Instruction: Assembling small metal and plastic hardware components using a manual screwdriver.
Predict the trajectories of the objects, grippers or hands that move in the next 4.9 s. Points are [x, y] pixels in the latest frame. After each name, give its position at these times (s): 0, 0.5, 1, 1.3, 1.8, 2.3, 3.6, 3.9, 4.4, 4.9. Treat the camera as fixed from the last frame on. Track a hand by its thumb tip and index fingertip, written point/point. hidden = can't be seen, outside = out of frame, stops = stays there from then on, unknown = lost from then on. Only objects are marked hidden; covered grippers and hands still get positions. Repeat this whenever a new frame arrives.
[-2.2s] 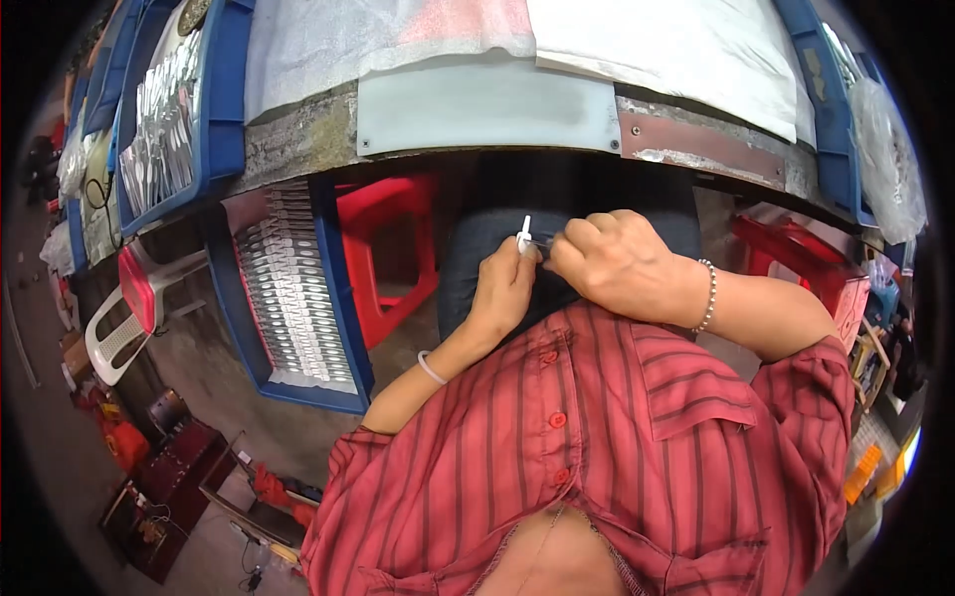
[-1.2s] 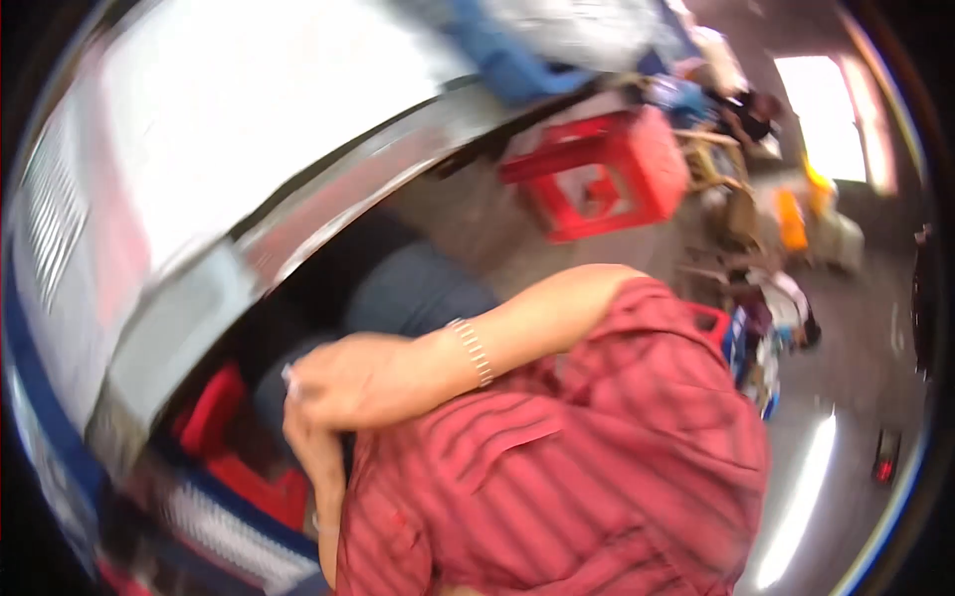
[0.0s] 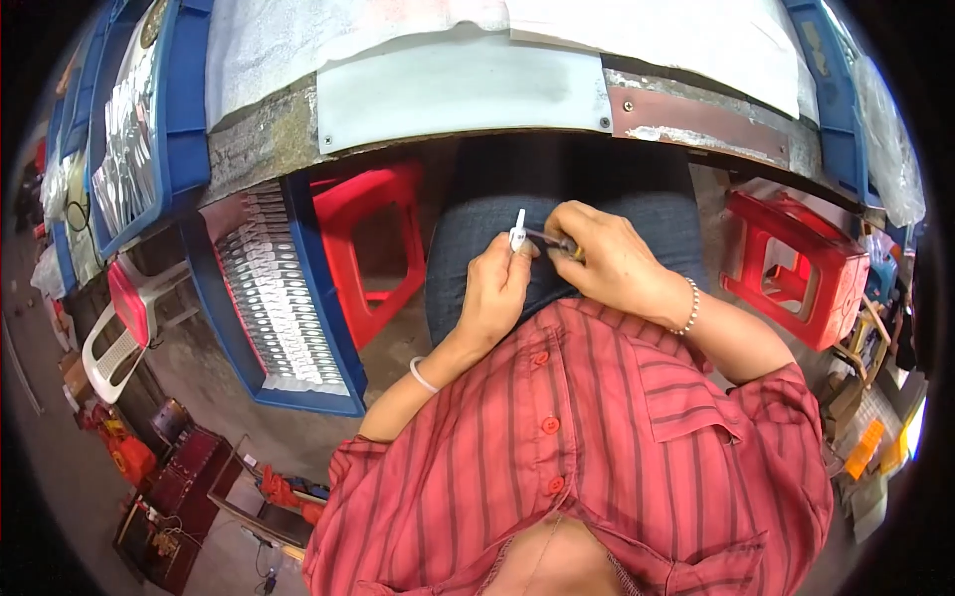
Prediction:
screwdriver with yellow and grey handle: [564, 244] [541, 257] [577, 258] [565, 251] [569, 254] [565, 257] [487, 240] [688, 201] [829, 165] hidden
left hand: [524, 249]/[529, 255] [521, 252]/[522, 250] [525, 246]/[531, 256] [526, 245]/[535, 256] [527, 250]/[526, 255] [527, 250]/[529, 256] [492, 247]/[492, 260] [509, 243]/[518, 254] [514, 243]/[523, 253] [526, 245]/[534, 253]
right hand: [563, 252]/[561, 231] [531, 253]/[537, 239] [582, 287]/[571, 246] [597, 287]/[571, 253] [585, 274]/[583, 249] [581, 287]/[576, 259] [501, 260]/[510, 240] [682, 205]/[694, 193] [823, 153]/[831, 148] outside

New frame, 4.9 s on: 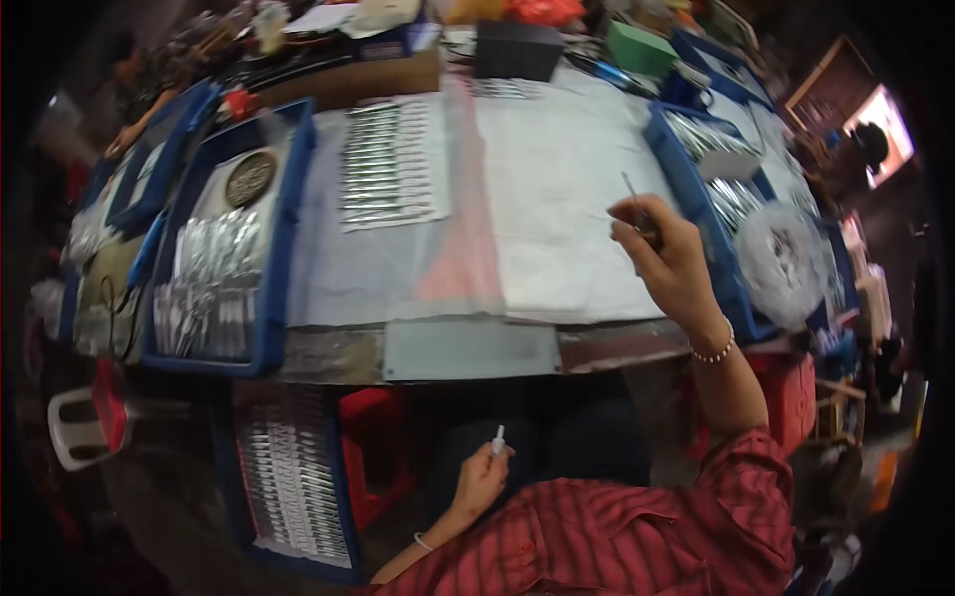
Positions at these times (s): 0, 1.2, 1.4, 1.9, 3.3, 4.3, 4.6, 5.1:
screwdriver with yellow and grey handle: [645, 223] [245, 160] [235, 149] [460, 318] [558, 426] hidden hidden [530, 101]
metal drawing compass with white plastic head: [497, 446] [502, 443] [504, 444] [500, 447] [531, 453] [532, 463] [520, 506] [500, 103]
left hand: [505, 450]/[511, 455] [473, 429]/[478, 431] [481, 432]/[487, 433] [506, 449]/[517, 458] [536, 462]/[535, 453] [539, 464]/[551, 443] [520, 490]/[540, 425] [512, 447]/[477, 409]
right hand: [618, 229]/[617, 216] [255, 166]/[256, 162] [233, 162]/[242, 150] [431, 355]/[427, 340] [537, 458]/[543, 436] [564, 455]/[550, 446] [559, 473]/[559, 463] [534, 107]/[534, 101]

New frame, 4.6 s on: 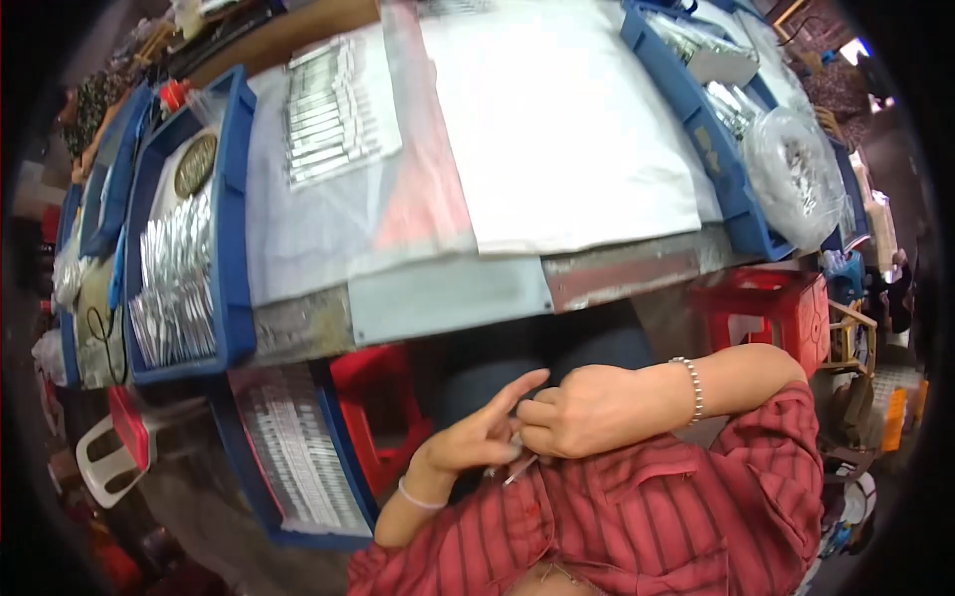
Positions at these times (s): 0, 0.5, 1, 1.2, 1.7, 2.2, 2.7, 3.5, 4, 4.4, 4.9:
screwdriver with yellow and grey handle: hidden [480, 14] [465, 12] [467, 11] [588, 115] [708, 301] [697, 220] [604, 320] [533, 382] [488, 399] [493, 401]
metal drawing compass with white plastic head: [519, 469] [446, 21] [440, 23] [449, 20] stops
metal drawing compass with white plastic head: [316, 54] [316, 54] [316, 54] [316, 54] [316, 54] [316, 54] [316, 54] [316, 54] [316, 54] [316, 54] [323, 103]
left hand: [520, 447]/[536, 370] [513, 392]/[471, 354] [511, 388]/[479, 357] [509, 389]/[476, 359] [494, 370]/[438, 324] [500, 366]/[458, 362] [501, 366]/[456, 348] [497, 370]/[454, 328] [485, 416]/[487, 382] [316, 69]/[320, 55] [309, 57]/[314, 52]
right hand: [558, 429]/[557, 418] [486, 20]/[485, 13] [467, 20]/[465, 10] [471, 19]/[467, 11] [517, 233]/[514, 220] [700, 309]/[705, 293] [707, 232]/[709, 231] [672, 269]/[671, 266] [540, 392]/[538, 382] [490, 411]/[482, 402] [491, 415]/[477, 414]

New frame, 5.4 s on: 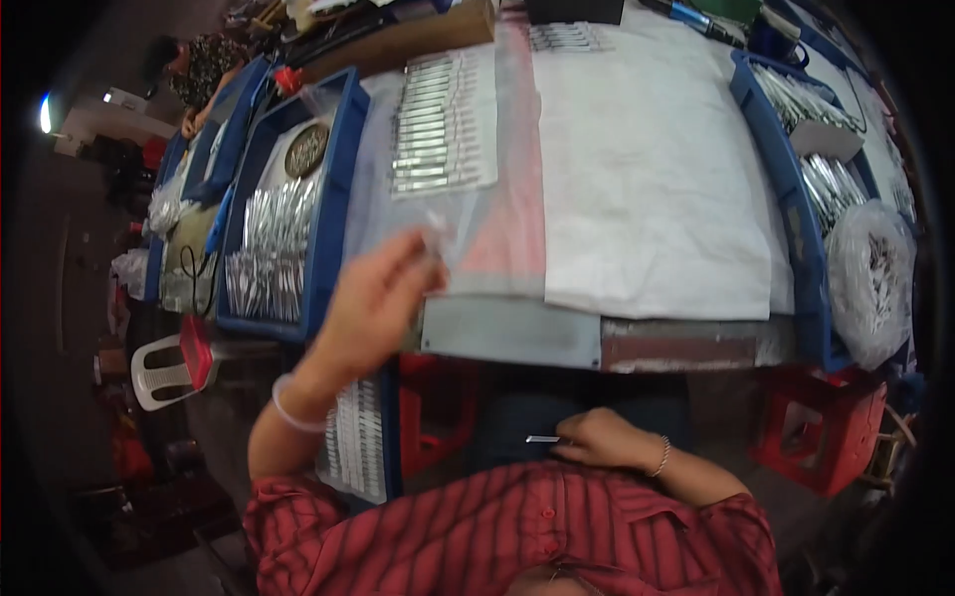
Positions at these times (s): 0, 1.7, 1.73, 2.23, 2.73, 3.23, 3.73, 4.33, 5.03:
screwdriver with yellow and grey handle: [563, 441] [605, 425] [606, 423] [560, 429] [557, 427] [563, 422] [558, 417] [555, 412] [565, 422]
metal drawing compass with white plastic head: [434, 238] [484, 410] [489, 411] [527, 416] [532, 416] [538, 416] [544, 412] [550, 410] [540, 412]
left hand: [435, 259]/[448, 230] [485, 407]/[502, 414] [490, 410]/[509, 414] [530, 419]/[549, 429] [537, 421]/[552, 429] [544, 420]/[547, 427] [547, 420]/[546, 426] [552, 422]/[548, 423] [546, 421]/[551, 434]
right hand: [561, 448]/[557, 431] [593, 440]/[595, 423] [602, 441]/[604, 422] [578, 455]/[562, 428] [575, 451]/[560, 424] [572, 434]/[568, 417] [570, 432]/[562, 419] [567, 425]/[557, 407] [587, 450]/[567, 421]

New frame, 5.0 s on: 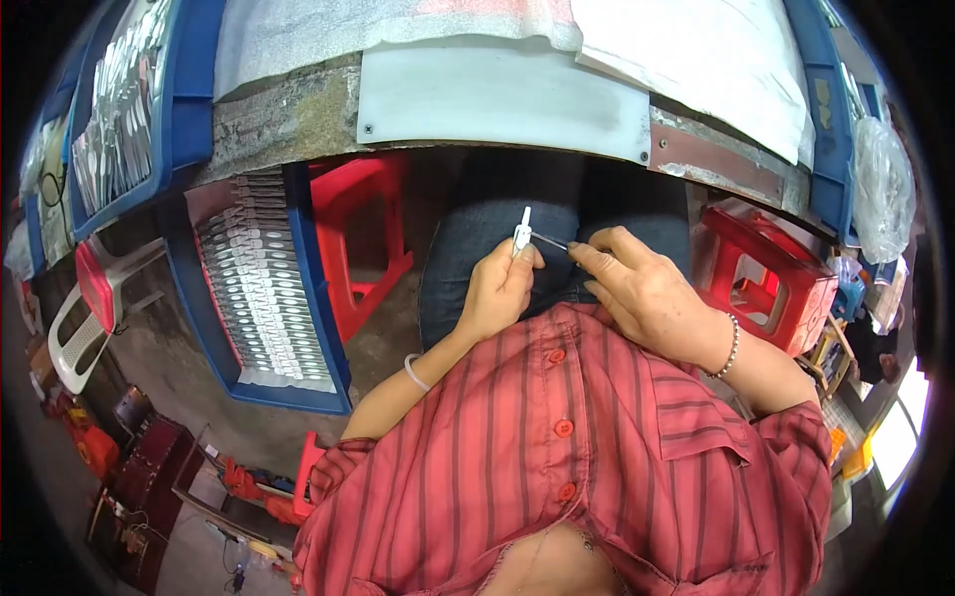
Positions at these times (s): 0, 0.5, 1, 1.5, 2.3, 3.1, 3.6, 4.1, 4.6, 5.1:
screwdriver with yellow and grey handle: [575, 250] [582, 252] [550, 246] [570, 251] [581, 251] [552, 244] [573, 252] [570, 254] [558, 251] [558, 240]
left hand: [528, 251]/[536, 269] [529, 254]/[532, 265] [529, 248]/[527, 255] [524, 244]/[524, 250] [531, 252]/[533, 264] [528, 247]/[526, 250] [530, 249]/[537, 265] [530, 249]/[538, 267] [529, 247]/[529, 260] [529, 242]/[530, 250]
right hand: [604, 288]/[581, 249] [595, 263]/[580, 235] [574, 285]/[559, 249] [570, 260]/[557, 242] [593, 240]/[567, 230] [568, 263]/[555, 240] [601, 289]/[579, 254] [602, 286]/[577, 254] [585, 272]/[567, 249] [574, 260]/[561, 236]

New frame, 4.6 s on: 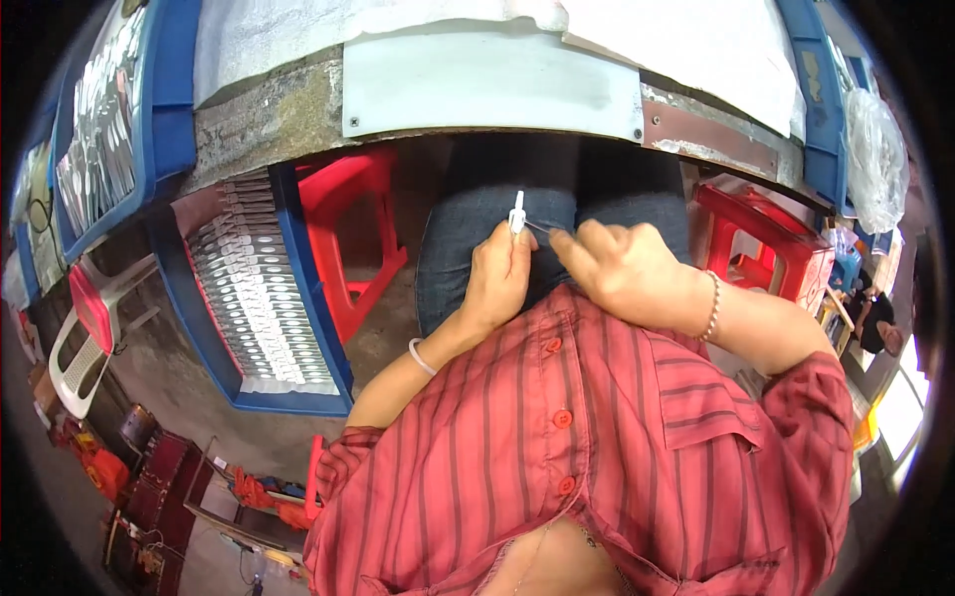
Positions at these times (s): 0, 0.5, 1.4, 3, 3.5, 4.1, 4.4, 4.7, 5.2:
screwdriver with yellow and grey handle: [554, 234] [553, 223] [573, 230] stops
metal drawing compass with white plastic head: [516, 222] [514, 218] [522, 218] [494, 240] [496, 251] [492, 264] [489, 267] [484, 262] [484, 258]
left hand: [523, 233]/[525, 246] [524, 228]/[525, 236] [524, 232]/[530, 245] [493, 249]/[494, 238] [491, 259]/[493, 245] [485, 273]/[492, 255] [482, 273]/[488, 257] [484, 265]/[488, 251] [475, 268]/[479, 252]
right hand: [583, 253]/[563, 231] [571, 242]/[556, 219] [578, 250]/[558, 232] [488, 276]/[510, 293] [488, 285]/[509, 305] [484, 300]/[505, 314] [484, 301]/[502, 313] [482, 292]/[496, 307] [473, 290]/[489, 311]

